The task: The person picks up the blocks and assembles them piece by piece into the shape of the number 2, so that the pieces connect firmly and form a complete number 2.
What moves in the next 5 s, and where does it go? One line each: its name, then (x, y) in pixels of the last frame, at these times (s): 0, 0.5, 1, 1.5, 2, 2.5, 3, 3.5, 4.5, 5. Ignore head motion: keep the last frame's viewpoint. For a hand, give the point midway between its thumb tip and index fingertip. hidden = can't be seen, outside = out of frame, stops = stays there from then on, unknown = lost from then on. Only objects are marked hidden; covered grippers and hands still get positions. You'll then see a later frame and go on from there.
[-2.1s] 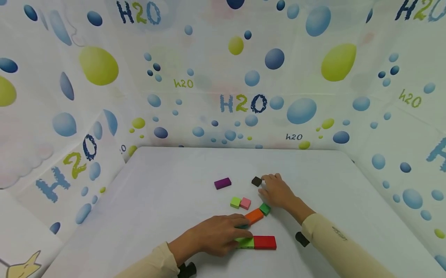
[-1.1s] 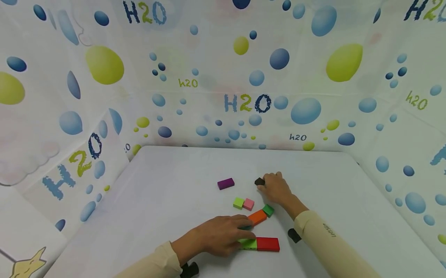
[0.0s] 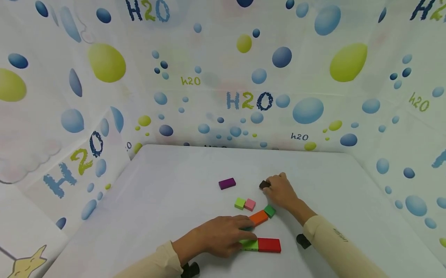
small dark brown block: (265, 185) (269, 191) (272, 195) (276, 199) (274, 201) (274, 202) (274, 202) (273, 202) hidden hidden
right hand: (260, 185) (265, 191) (268, 195) (270, 199) (269, 201) (268, 202) (269, 201) (267, 198) (245, 200) (244, 205)

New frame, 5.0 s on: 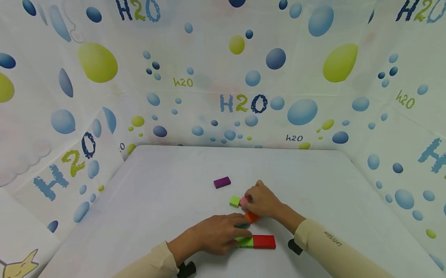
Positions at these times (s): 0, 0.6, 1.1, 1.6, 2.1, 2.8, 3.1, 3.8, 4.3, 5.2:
small pink block: (244, 202) (244, 202) (247, 198) (252, 193) (259, 189) (264, 188) (266, 188) stops
right hand: (238, 203) (238, 203) (240, 199) (246, 194) (253, 190) (258, 189) (260, 189) stops

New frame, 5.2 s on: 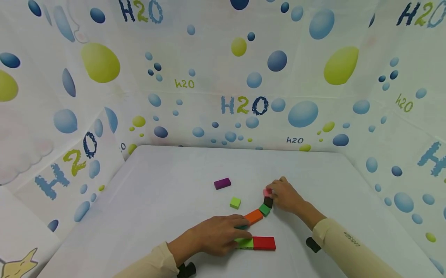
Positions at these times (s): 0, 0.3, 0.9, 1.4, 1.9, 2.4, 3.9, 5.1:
purple rectangular block: (222, 184) (222, 184) (222, 184) (222, 184) (222, 184) (222, 184) (222, 184) (236, 183)
right hand: (263, 193) (263, 193) (261, 191) (254, 189) (249, 186) (244, 183) (220, 181) (235, 183)

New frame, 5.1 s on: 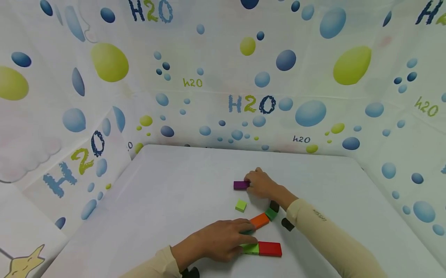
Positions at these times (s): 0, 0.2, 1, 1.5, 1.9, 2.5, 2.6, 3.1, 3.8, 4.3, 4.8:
purple rectangular block: (242, 185) (245, 185) (255, 189) (260, 190) stops
left hand: (245, 247) (244, 247) (245, 246) (245, 246) (245, 247) (246, 247) (246, 246) (246, 226) (237, 205) (236, 205) (236, 200)
right hand: (241, 185) (244, 185) (255, 190) (260, 191) (260, 191) (261, 192) (261, 190) (268, 186) (265, 208) (265, 228) (265, 231)

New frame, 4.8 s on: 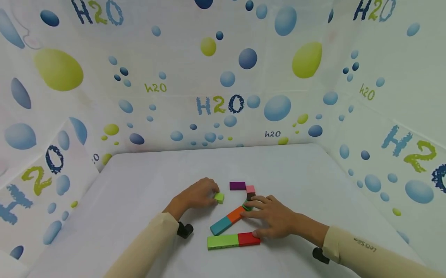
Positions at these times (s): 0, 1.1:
small lime green block: (219, 198) (225, 189)
left hand: (212, 198) (218, 189)

